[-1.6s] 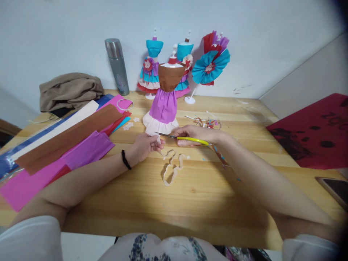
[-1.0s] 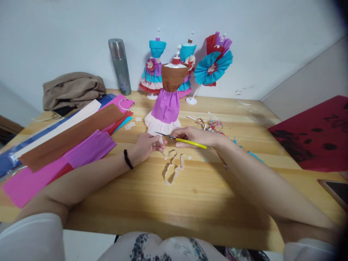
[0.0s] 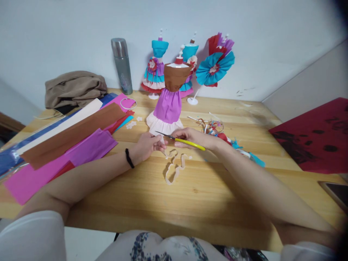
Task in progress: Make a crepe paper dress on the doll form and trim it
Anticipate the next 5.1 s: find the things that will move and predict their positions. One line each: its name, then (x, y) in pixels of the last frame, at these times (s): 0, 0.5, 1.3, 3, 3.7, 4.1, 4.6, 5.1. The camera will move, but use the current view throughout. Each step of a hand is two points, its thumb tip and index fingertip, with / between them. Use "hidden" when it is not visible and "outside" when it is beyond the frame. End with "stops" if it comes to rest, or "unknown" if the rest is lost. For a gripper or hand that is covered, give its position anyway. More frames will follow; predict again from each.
left hand: (165, 136)/(164, 142) (163, 137)/(164, 142) (155, 133)/(158, 135) (161, 136)/(161, 141) (161, 135)/(160, 138) (156, 134)/(157, 137) stops
right hand: (172, 149)/(182, 144) (172, 150)/(179, 146) (175, 149)/(182, 147) (170, 152)/(175, 148) (170, 150)/(178, 147) (173, 149)/(180, 147) (172, 149)/(179, 145) (168, 148)/(179, 144)

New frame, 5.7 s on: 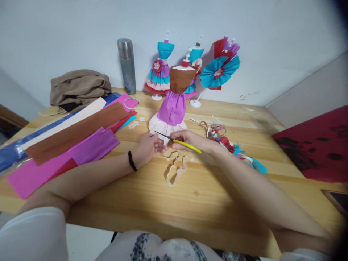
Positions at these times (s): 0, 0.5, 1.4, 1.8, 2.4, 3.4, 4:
scissors with yellow and red handles: (177, 141) (180, 142) (177, 139) (177, 139) (177, 140) (190, 153) (190, 153)
left hand: (157, 135)/(160, 137) (155, 131)/(157, 135) (155, 133)/(158, 135) (155, 134)/(158, 135) (155, 133)/(158, 135) (158, 135)/(159, 138) (167, 105)/(161, 87)
right hand: (168, 150)/(177, 146) (171, 151)/(180, 147) (168, 148)/(176, 145) (167, 148)/(176, 145) (167, 148)/(178, 145) (183, 157)/(187, 154) (188, 157)/(188, 153)

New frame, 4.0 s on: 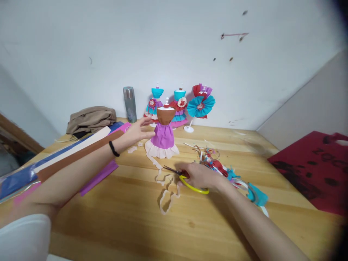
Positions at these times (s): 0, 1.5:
scissors with yellow and red handles: (185, 178) (195, 172)
doll form in brown and purple paper dress: (164, 132) (151, 126)
left hand: (158, 134)/(154, 120) (152, 107)/(151, 107)

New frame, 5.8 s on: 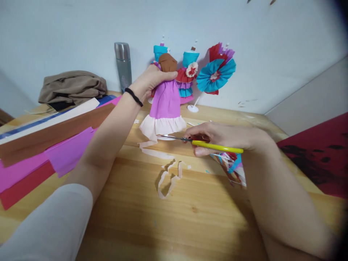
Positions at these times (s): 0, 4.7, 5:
scissors with yellow and red handles: (198, 143) (194, 142) (210, 139)
left hand: (179, 76)/(175, 71) (185, 76)/(174, 80) (186, 72)/(181, 75)
right hand: (191, 158)/(184, 151) (185, 152)/(194, 149) (198, 147)/(213, 145)

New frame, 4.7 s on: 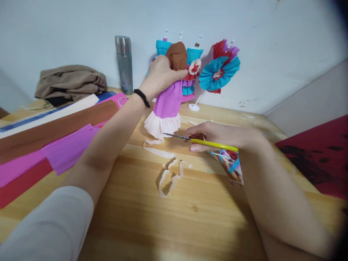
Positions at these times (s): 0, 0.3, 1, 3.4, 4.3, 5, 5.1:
scissors with yellow and red handles: (197, 141) (213, 138) (284, 86) (214, 115) (243, 109) (227, 113) (227, 113)
doll form in brown and purple paper dress: (169, 93) (171, 92) (173, 90) (165, 113) (167, 109) (165, 112) (165, 113)
left hand: (189, 73)/(177, 76) (190, 68)/(185, 71) (187, 56)/(180, 60) (165, 110)/(172, 123) (172, 112)/(172, 107) (168, 116)/(172, 109) (170, 116)/(174, 107)
right hand: (188, 151)/(196, 148) (201, 146)/(216, 145) (321, 68)/(240, 90) (194, 118)/(196, 110) (225, 108)/(210, 108) (211, 114)/(197, 110) (212, 113)/(197, 111)

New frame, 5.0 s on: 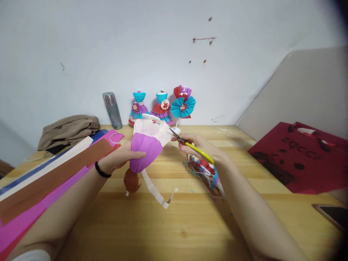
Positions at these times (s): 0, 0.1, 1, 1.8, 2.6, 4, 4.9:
right hand: (176, 148)/(170, 143) (176, 148)/(171, 143) (177, 147)/(172, 144) (174, 146)/(173, 144) (174, 148)/(174, 145) (174, 148)/(175, 151) (173, 150)/(179, 153)

